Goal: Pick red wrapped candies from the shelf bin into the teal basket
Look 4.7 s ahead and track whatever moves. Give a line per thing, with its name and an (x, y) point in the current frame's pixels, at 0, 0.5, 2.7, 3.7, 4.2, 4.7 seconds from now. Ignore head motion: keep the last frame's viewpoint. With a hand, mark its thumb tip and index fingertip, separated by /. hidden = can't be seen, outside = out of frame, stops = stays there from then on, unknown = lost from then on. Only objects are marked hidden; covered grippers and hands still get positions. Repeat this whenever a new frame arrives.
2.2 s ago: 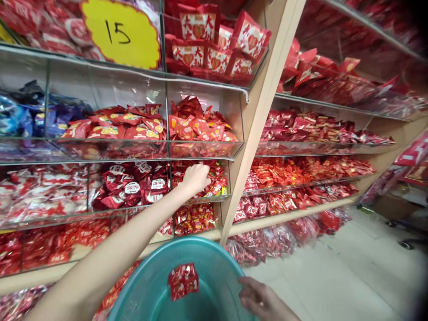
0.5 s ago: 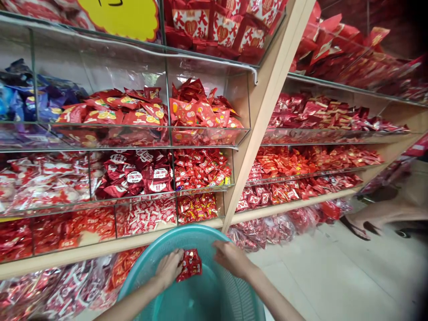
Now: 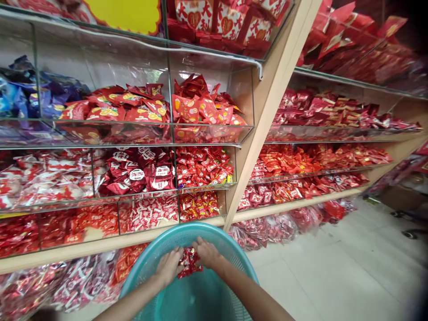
small red wrapped candy: hidden hidden hidden hidden (198, 171) (195, 226)
left hand: (181, 267)/(183, 251) (212, 190)/(211, 193) (186, 251)/(187, 244) (172, 259)/(173, 244) (161, 257)/(163, 246) (150, 257)/(151, 252)
right hand: (198, 268)/(193, 248) (204, 271)/(198, 250) (208, 255)/(204, 248) (201, 177)/(204, 178) (198, 170)/(203, 172) (195, 229)/(197, 226)

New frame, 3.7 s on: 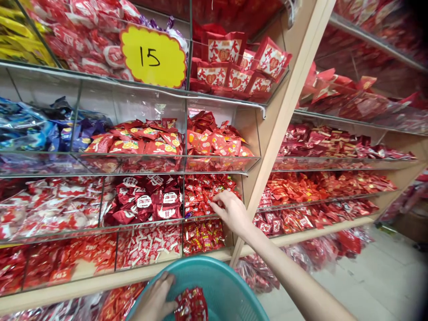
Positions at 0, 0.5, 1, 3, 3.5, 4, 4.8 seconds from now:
small red wrapped candy: hidden (206, 198) (202, 263) hidden hidden hidden hidden
left hand: (173, 307)/(175, 284) (161, 303)/(164, 288) (149, 303)/(150, 296) unknown
right hand: (211, 206)/(213, 207) (206, 197)/(211, 199) (203, 267)/(204, 263) outside/(246, 298) (252, 238)/(245, 226) (235, 197)/(230, 185) (207, 278)/(202, 258)

